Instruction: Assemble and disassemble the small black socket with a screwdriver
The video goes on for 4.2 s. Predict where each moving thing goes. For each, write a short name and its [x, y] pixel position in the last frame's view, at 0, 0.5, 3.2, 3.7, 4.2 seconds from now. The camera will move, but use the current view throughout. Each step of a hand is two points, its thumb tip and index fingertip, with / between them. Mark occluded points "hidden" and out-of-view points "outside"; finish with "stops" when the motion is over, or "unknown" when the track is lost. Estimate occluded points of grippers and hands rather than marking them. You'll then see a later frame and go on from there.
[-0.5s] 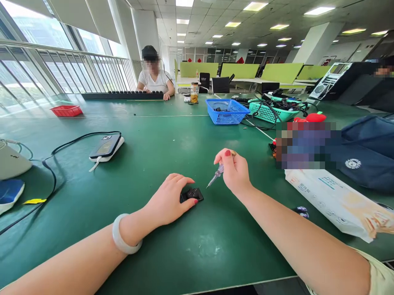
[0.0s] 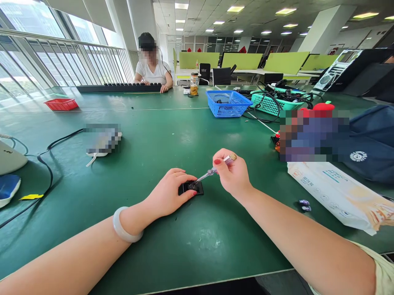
clear-handled screwdriver: [214, 170] [215, 171] hidden hidden [265, 136]
black socket terminal block with metal contacts: [192, 186] [192, 185] [192, 178] [192, 178] hidden

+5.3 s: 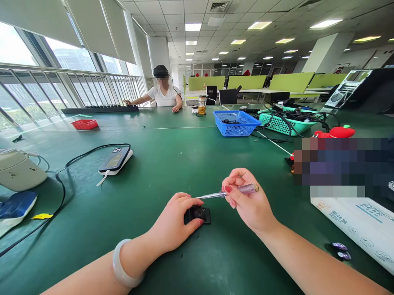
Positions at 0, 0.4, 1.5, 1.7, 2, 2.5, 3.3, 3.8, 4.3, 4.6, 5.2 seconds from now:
left hand: [199, 221]/[203, 206] [197, 221]/[202, 208] [197, 219]/[202, 208] [197, 219]/[202, 208] [197, 218]/[202, 208] [198, 217]/[203, 208] [200, 218]/[204, 207] [201, 218]/[205, 206] [192, 197]/[197, 192] [202, 212]/[203, 204] [203, 220]/[205, 205]
right hand: [226, 183]/[231, 180] [229, 181]/[233, 176] [224, 187]/[227, 180] [222, 184]/[227, 175] [220, 184]/[227, 170] [222, 181]/[226, 169] stops

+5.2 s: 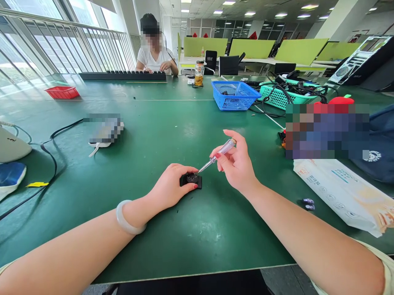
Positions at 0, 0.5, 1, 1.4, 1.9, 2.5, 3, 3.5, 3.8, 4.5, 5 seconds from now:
clear-handled screwdriver: [217, 157] [215, 157] [216, 158] [214, 158] [213, 158] [220, 157] [218, 157] [216, 158] [212, 160] [213, 160] [211, 163]
right hand: [215, 152]/[222, 136] [213, 147]/[222, 139] [215, 151]/[222, 139] [212, 152]/[220, 139] [218, 144]/[219, 142] [227, 149]/[226, 140] [224, 146]/[222, 139] [219, 144]/[220, 141] [214, 147]/[216, 144] [214, 147]/[216, 144] [215, 155]/[215, 150]

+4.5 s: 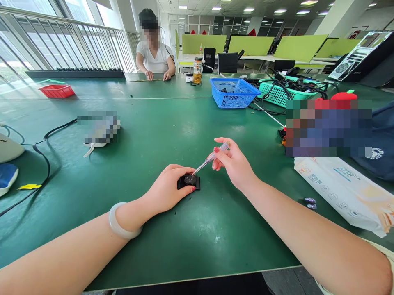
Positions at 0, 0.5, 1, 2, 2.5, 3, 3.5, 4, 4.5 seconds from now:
clear-handled screwdriver: [211, 159] [209, 162] [213, 157] [210, 161] [214, 161] [207, 169] [212, 162] [231, 164] [235, 156]
black rectangular socket frame: [189, 184] [189, 183] [189, 184] [189, 184] [190, 184] [189, 183] [190, 182] [171, 167] [167, 182]
black socket terminal block with metal contacts: [190, 179] [190, 178] [190, 179] [191, 180] [247, 219] stops
left hand: [193, 187]/[196, 174] [193, 186]/[196, 174] [193, 186]/[197, 174] [194, 187]/[197, 175] [193, 189]/[196, 173] [193, 188]/[196, 175] [193, 187]/[197, 174] [172, 176]/[183, 163] [243, 283]/[261, 246]
right hand: [212, 146]/[214, 143] [213, 154]/[214, 149] [215, 148]/[218, 140] [215, 150]/[214, 146] [218, 144]/[218, 141] [204, 171]/[198, 154] [209, 163]/[205, 152] [228, 165]/[227, 153] [232, 157]/[233, 144]

